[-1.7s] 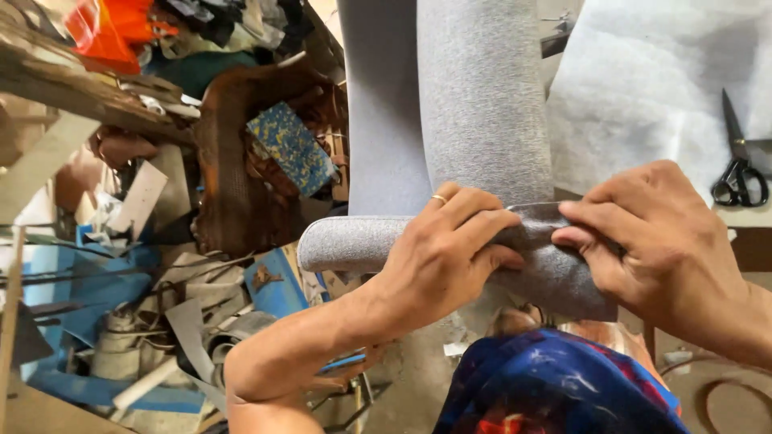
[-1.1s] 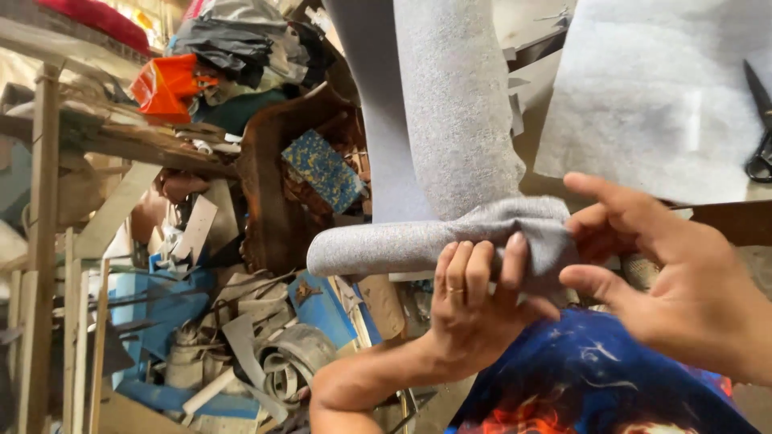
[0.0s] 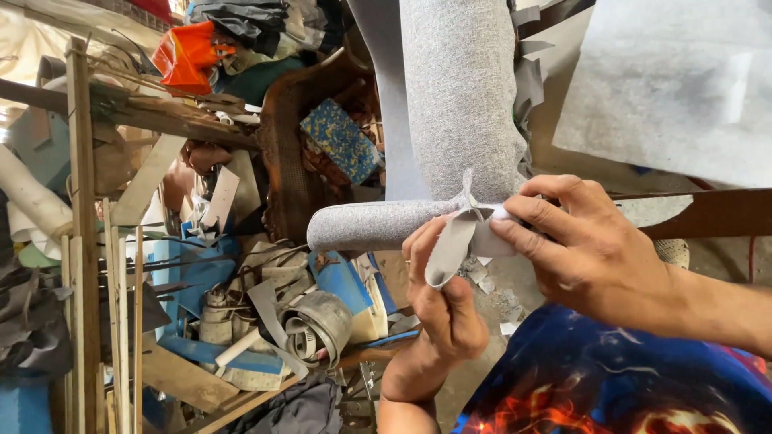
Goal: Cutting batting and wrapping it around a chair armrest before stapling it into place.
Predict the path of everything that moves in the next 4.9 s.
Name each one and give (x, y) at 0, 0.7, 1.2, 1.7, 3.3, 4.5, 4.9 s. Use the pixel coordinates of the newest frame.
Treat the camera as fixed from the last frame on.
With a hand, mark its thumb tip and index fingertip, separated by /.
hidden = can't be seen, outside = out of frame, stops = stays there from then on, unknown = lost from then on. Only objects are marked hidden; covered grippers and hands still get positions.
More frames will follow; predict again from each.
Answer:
grey upholstery fabric cover: (454, 239) (418, 229) (425, 226) (449, 232) (511, 217) (493, 235) (497, 232)
small piece of white batting: (492, 229) (485, 227) (511, 221) (498, 226) hidden hidden hidden
left hand: (451, 282)/(456, 224) (411, 277)/(405, 246) (412, 270)/(437, 277) (444, 278)/(438, 231) (578, 323)/(544, 224) (473, 214)/(474, 205) (459, 216)/(470, 213)
right hand: (527, 241)/(501, 220) (526, 247)/(503, 229) (538, 233)/(536, 229) (506, 249)/(505, 230) unknown

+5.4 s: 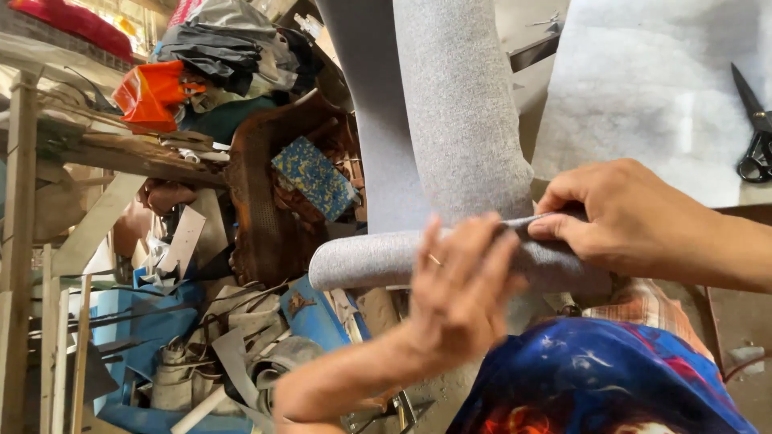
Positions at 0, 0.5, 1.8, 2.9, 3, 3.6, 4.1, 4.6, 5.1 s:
grey upholstery fabric cover: (531, 253) (500, 250) (530, 242) (547, 234) (543, 231) (524, 229) (515, 230) (525, 228) (508, 222)
left hand: (518, 264)/(508, 226) (624, 311)/(559, 255) (647, 279)/(569, 239) (602, 240)/(547, 227) (563, 243)/(544, 225) (555, 251)/(533, 228) (591, 255)/(555, 229) (635, 256)/(578, 233) (565, 233)/(551, 221)
right hand: (536, 228)/(545, 234) (569, 243)/(559, 238) (612, 244)/(615, 232) (591, 242)/(578, 277) (579, 228)/(566, 258) (581, 218)/(545, 218) (606, 219)/(559, 217) (628, 206)/(581, 215) (583, 236)/(565, 215)

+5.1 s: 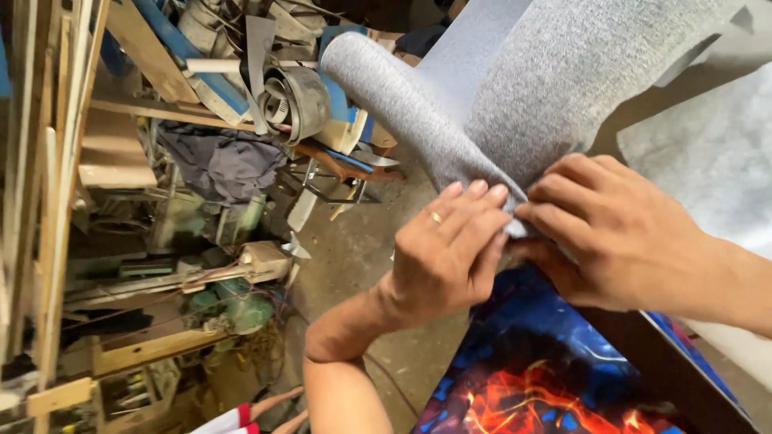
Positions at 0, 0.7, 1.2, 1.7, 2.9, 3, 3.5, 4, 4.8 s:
grey upholstery fabric cover: (482, 181) (497, 204) (505, 195) (505, 193) (497, 184) (491, 177) (482, 182) (492, 215) (498, 215)
left hand: (502, 230)/(508, 212) (517, 228)/(512, 208) (513, 204)/(511, 205) (517, 203)/(507, 207) (518, 265)/(506, 207) (522, 271)/(506, 206) (520, 289)/(510, 211) (493, 163)/(518, 162) (519, 179)/(508, 173)
right hand: (512, 242)/(525, 217) (550, 214)/(529, 210) (542, 219)/(539, 216) (543, 223)/(542, 214) (525, 231)/(548, 217) (525, 227)/(547, 219) (521, 235)/(551, 251) (505, 244)/(537, 259) (510, 232)/(544, 258)

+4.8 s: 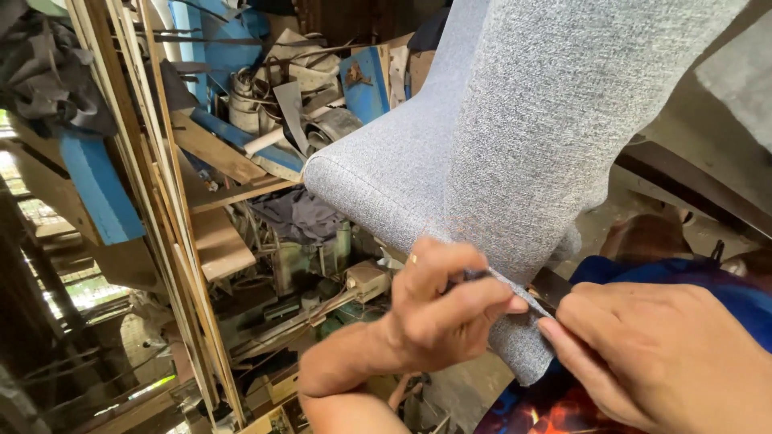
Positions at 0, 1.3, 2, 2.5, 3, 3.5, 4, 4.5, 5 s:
grey upholstery fabric cover: (516, 325) (514, 290) (481, 298) (464, 258) (504, 265) (511, 299) (512, 303) (518, 301) (521, 294)
left hand: (520, 296)/(507, 290) (524, 345)/(507, 278) (541, 299)/(527, 270) (499, 266)/(520, 245) (537, 256)/(545, 243) (471, 355)/(451, 314) (529, 272)/(504, 265) (517, 283)/(481, 250) (508, 271)/(507, 260)
right hand: (542, 330)/(596, 350) (559, 314)/(613, 315) (561, 358)/(620, 370) outside (571, 307)/(589, 279) (569, 300)/(613, 316) (556, 306)/(591, 339) (567, 300)/(584, 324) (557, 306)/(581, 328)

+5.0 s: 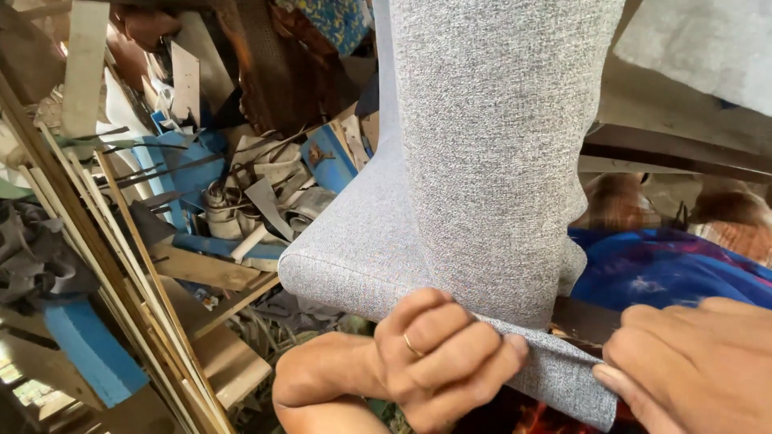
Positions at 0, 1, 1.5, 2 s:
grey upholstery fabric cover: (549, 368) (525, 356) (520, 356) (514, 375)
left hand: (522, 357)/(516, 343) outside/(607, 386) outside/(608, 394) outside/(595, 381)
right hand: (595, 363)/(633, 377) (607, 334)/(646, 330) (610, 344)/(684, 341) outside

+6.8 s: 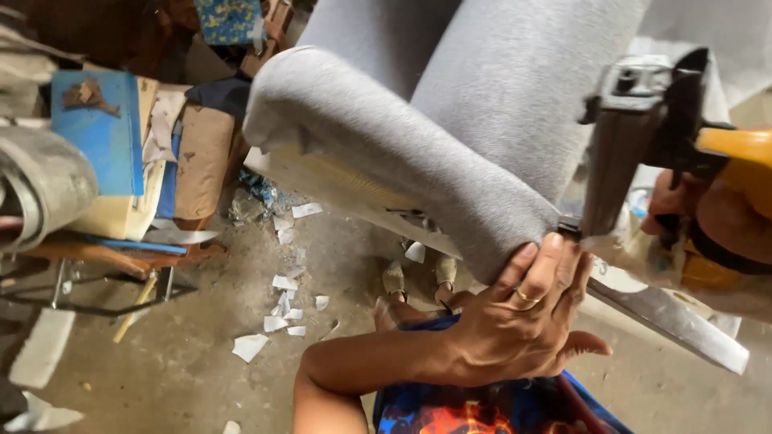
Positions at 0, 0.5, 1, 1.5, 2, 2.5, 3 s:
grey upholstery fabric cover: (507, 223) (489, 216) (472, 208) (489, 205) (483, 206) stops
yellow pneumatic staple gun with red hose: hidden hidden (701, 122) (643, 123) (616, 125) (571, 127) (617, 140)
left hand: (616, 355)/(589, 256) (609, 309)/(620, 318) (556, 319)/(551, 228) (592, 323)/(562, 227) (595, 323)/(563, 229) (591, 330)/(558, 241) (588, 340)/(561, 239)

